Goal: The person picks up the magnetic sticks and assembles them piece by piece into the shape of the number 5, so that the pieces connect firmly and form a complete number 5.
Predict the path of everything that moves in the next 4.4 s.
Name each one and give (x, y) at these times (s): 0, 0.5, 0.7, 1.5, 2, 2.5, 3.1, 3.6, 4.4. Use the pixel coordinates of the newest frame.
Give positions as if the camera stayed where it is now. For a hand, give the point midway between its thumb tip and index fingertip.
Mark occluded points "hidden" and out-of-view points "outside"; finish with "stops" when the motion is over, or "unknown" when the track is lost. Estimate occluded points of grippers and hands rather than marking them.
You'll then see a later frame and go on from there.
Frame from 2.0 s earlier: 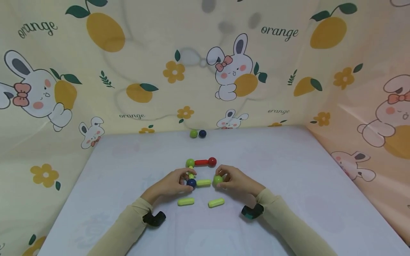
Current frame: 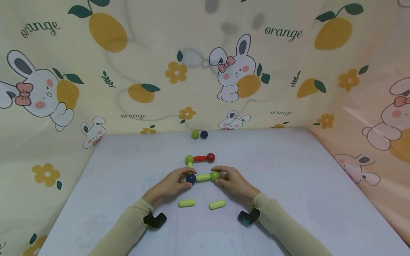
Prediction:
lime green magnetic stick: (217, 205) (217, 205) (217, 205) (215, 206) (218, 194) (219, 191) (217, 188) stops
right hand: (216, 176) (221, 172) (223, 178) (217, 206) (219, 195) (221, 191) (219, 188) (221, 184) (216, 175)

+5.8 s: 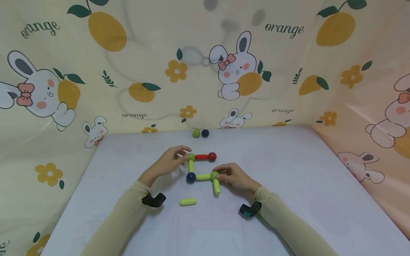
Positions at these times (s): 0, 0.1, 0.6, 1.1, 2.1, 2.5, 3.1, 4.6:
green magnetic ball: (196, 133) (196, 133) (196, 133) (196, 133) (180, 142) (183, 148) (193, 160) (218, 196)
left hand: (194, 154) (196, 149) (199, 135) (203, 134) (188, 142) (190, 148) (200, 160) (224, 198)

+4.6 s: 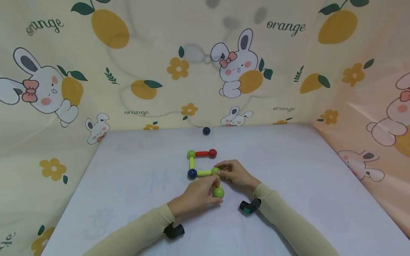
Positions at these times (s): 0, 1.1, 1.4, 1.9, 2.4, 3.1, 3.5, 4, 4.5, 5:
lime green magnetic stick: (189, 198) (189, 198) (189, 198) (193, 192) (203, 195) (206, 196) stops
left hand: (225, 195) (197, 191) (195, 198) (199, 193) (209, 196) (212, 197) (212, 198) (211, 197) (209, 183) (207, 159)
right hand: (219, 170) (219, 170) (218, 170) (222, 180) (222, 195) stops

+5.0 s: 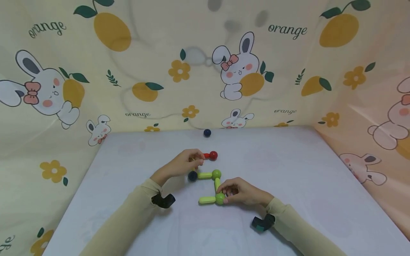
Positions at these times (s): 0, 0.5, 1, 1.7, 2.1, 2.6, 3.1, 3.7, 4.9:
dark blue magnetic ball: (207, 133) (207, 133) (207, 132) (206, 138) (203, 136) (197, 149) (188, 174) (188, 189) (194, 200)
left hand: (208, 161) (208, 141) (213, 133) (212, 140) (211, 137) (205, 152) (195, 175) (195, 191) (198, 201)

